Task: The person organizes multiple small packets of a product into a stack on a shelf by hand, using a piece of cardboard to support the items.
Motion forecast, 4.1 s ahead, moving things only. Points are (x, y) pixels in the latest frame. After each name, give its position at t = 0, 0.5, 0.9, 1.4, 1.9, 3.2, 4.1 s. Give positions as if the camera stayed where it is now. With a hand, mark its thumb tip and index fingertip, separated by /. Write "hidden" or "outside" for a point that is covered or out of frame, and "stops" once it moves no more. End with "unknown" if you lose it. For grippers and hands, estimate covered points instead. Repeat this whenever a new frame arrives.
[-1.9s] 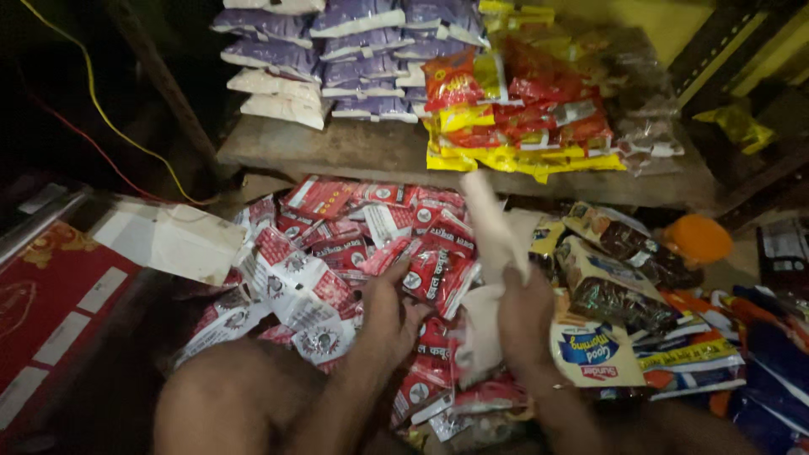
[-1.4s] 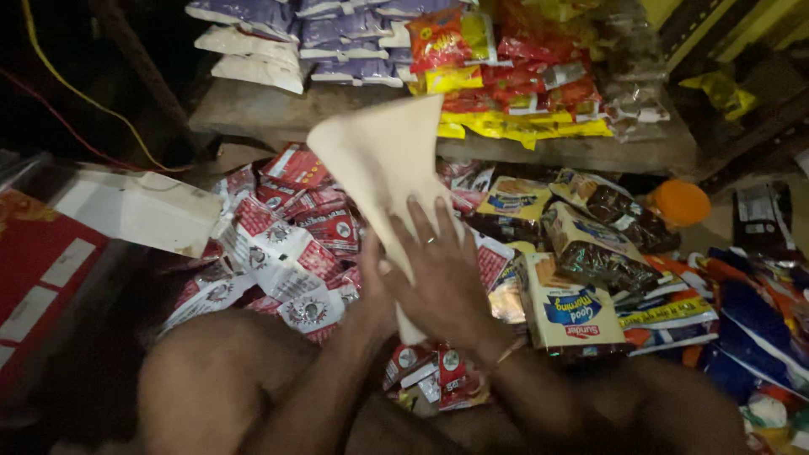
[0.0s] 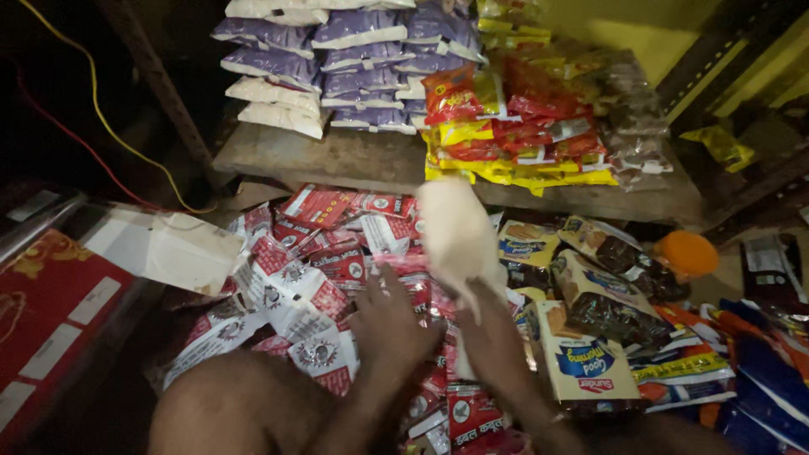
beige cloth: (461, 246) (456, 246) (460, 251) (515, 229) (504, 251) (415, 198) (416, 257)
bunch of red and white packets: (291, 288) (291, 288) (298, 248) (443, 268) (429, 268) hidden hidden
strip of red packets: (423, 297) (439, 385) (439, 385) (439, 385) (439, 385) hidden hidden
left hand: (439, 326)/(380, 264) (428, 295)/(421, 275) (329, 269)/(286, 253) (457, 290)/(452, 242) (412, 255)/(430, 257) (404, 262)/(439, 247) (406, 269)/(443, 262)
right hand: (458, 300)/(469, 271) (470, 297)/(475, 281) (465, 310)/(475, 289) (533, 280)/(505, 286) (484, 287)/(474, 284) (406, 284)/(430, 243) (396, 344)/(435, 283)

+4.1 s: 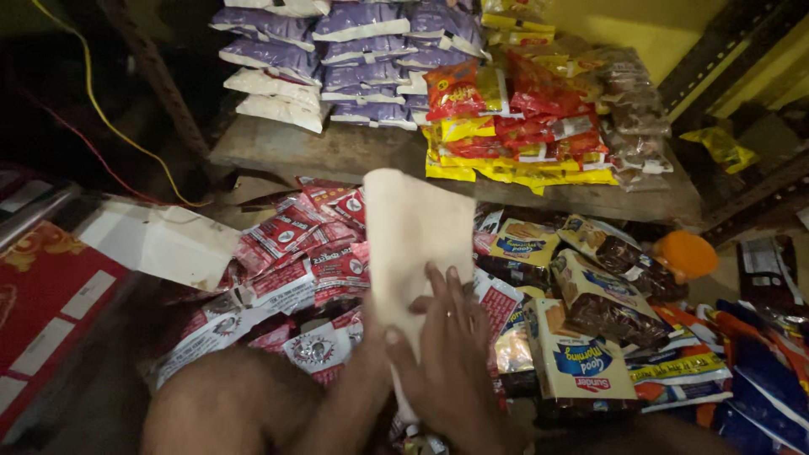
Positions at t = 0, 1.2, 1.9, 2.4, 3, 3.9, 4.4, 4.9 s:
beige cloth: (415, 246) (460, 248) (512, 256) (405, 229) (461, 258) (576, 269) (539, 207) (540, 211)
bunch of red and white packets: hidden (394, 222) (425, 285) (450, 379) (369, 266) (474, 284) (436, 302) (448, 276)
left hand: (404, 260)/(441, 253) (410, 262)/(445, 256) (410, 255)/(446, 259) (366, 260)/(418, 241) (327, 220)/(380, 208) (472, 305)/(462, 278) (431, 295)/(457, 263) (460, 309)/(447, 272)
right hand: (394, 333)/(434, 273) (420, 269)/(441, 226) (542, 276)/(512, 281) (402, 283)/(400, 238) (520, 309)/(499, 309) (582, 302)/(617, 276) (506, 308)/(500, 251) (494, 281)/(497, 267)

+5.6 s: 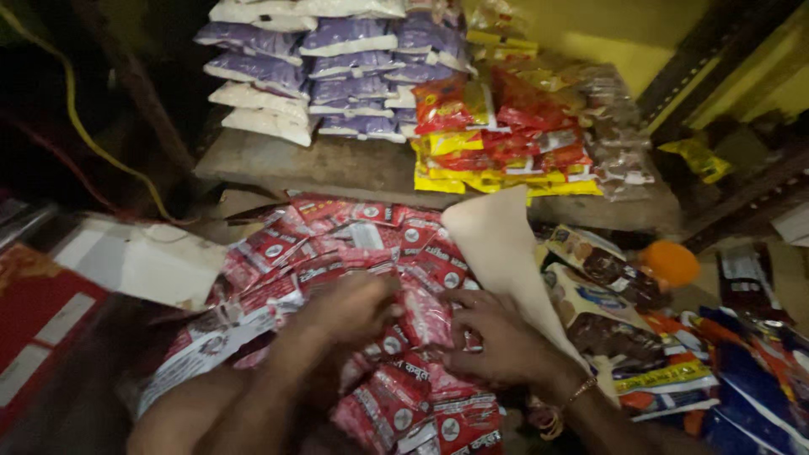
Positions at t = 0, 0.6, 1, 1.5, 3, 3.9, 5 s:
bunch of red and white packets: (420, 322) (429, 325) (387, 333) (352, 311) (416, 308) (433, 322) (418, 304)
red packet with white lettering: hidden hidden (484, 357) (500, 363) hidden hidden hidden
left hand: (400, 316)/(397, 305) (427, 341)/(423, 309) (411, 306)/(403, 291) (360, 263)/(362, 267) (408, 311)/(416, 297) (430, 298)/(428, 298) (407, 273)/(406, 268)
right hand: (451, 358)/(461, 344) (447, 335)/(453, 306) (461, 331)/(451, 318) (478, 345)/(464, 333) (435, 325)/(430, 274) (434, 300)/(440, 296) (473, 320)/(474, 309)

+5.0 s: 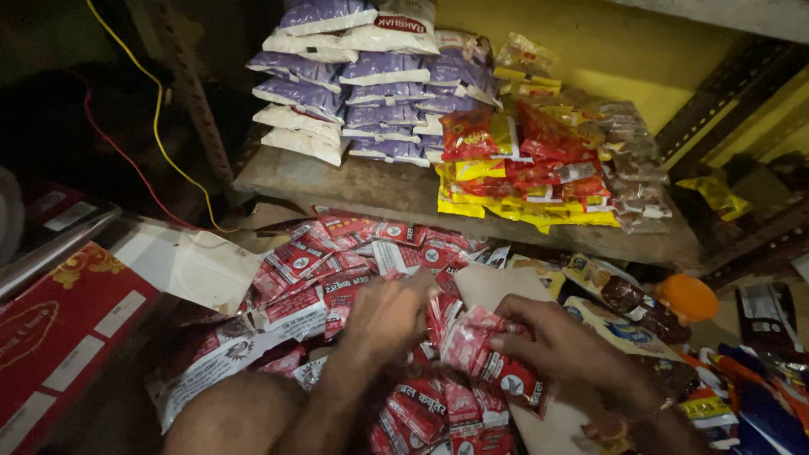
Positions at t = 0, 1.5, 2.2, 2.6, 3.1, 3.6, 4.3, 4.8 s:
beige cloth: (512, 297) (512, 297) (512, 297) (512, 297) (512, 297) (512, 297) (512, 297) (538, 370)
bunch of red and white packets: (436, 322) (436, 336) (397, 289) (399, 289) (436, 304) (372, 270) (403, 304) (416, 287)
left hand: (427, 292)/(426, 287) (382, 276)/(396, 279) (393, 273)/(385, 260) (403, 283)/(383, 265) (414, 279)/(402, 256) (361, 258)/(314, 258) (395, 285)/(333, 256) (377, 254)/(431, 262)
right hand: (490, 342)/(490, 331) (454, 312)/(445, 313) (472, 327)/(486, 322) (492, 330)/(491, 321) (445, 287)/(445, 282) (431, 318)/(461, 305) (481, 332)/(496, 313) (498, 304)/(494, 293)

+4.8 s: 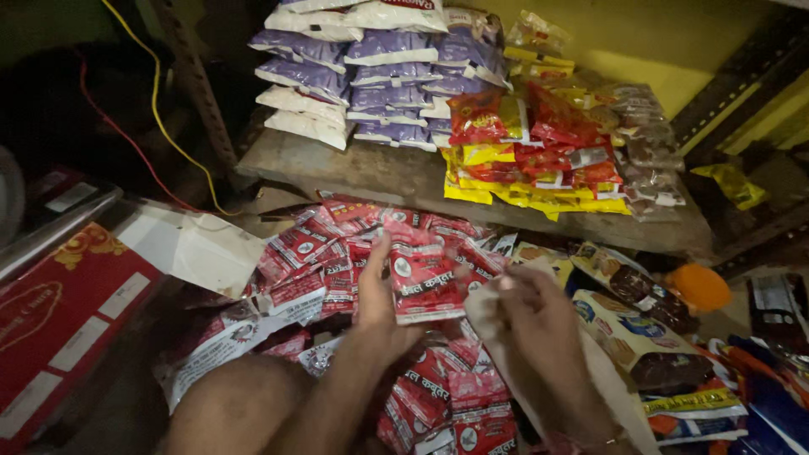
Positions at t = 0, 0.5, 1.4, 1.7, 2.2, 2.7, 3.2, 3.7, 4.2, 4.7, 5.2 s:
beige cloth: (556, 354) (538, 309) (444, 351) (517, 353) (538, 308) stops
bunch of red and white packets: (423, 272) (423, 267) (370, 257) (375, 267) (408, 286) (454, 288) (488, 292) (474, 290) (471, 294) (477, 294) (473, 303)
red packet with white lettering: (372, 271) (372, 271) (372, 271) (372, 271) (372, 271) (372, 271) (372, 271) (372, 271) (372, 271) (372, 271) (435, 238)
left hand: (385, 238)/(439, 247) (385, 236)/(440, 243) (339, 231)/(376, 231) (358, 227)/(364, 247) (391, 277)/(373, 277) (417, 285)/(421, 257) (445, 304)/(447, 286) (469, 320)/(466, 276) (425, 269)/(419, 260) (396, 292)/(327, 257) (396, 288)/(351, 263)
right hand: (507, 289)/(503, 278) (543, 272)/(567, 272) (462, 351)/(452, 338) (538, 286)/(569, 252) (436, 300)/(448, 300) (457, 285)/(444, 278) (487, 296)/(471, 286) (449, 338)/(468, 296) (449, 337)/(446, 306) (460, 326)/(467, 290) (461, 327)/(472, 293)

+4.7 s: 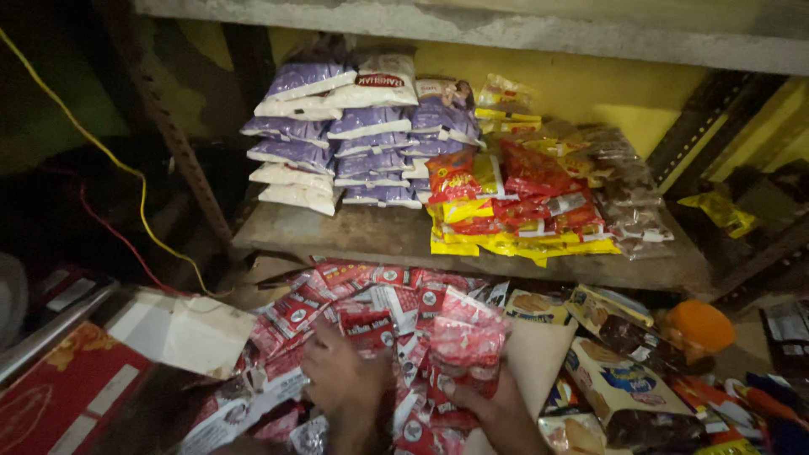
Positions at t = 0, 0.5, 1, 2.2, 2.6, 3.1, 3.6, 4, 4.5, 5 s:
bunch of red and white packets: (465, 354) (464, 362) (474, 359) (446, 338) (460, 348) (462, 352) (639, 105) outside outside outside
red packet with white lettering: (367, 335) (385, 329) (384, 346) (440, 350) hidden hidden hidden hidden hidden hidden
left hand: (387, 357)/(317, 327) (386, 353)/(342, 330) (393, 361)/(350, 331) (441, 374)/(415, 312) (478, 383)/(426, 321) (487, 402)/(463, 329) (712, 87)/(606, 62) outside outside outside
right hand: (450, 390)/(457, 350) (453, 390)/(463, 351) (457, 392)/(466, 350) (430, 384)/(450, 324) (435, 404)/(447, 334) (439, 389)/(447, 325) (649, 169)/(660, 95) outside outside outside

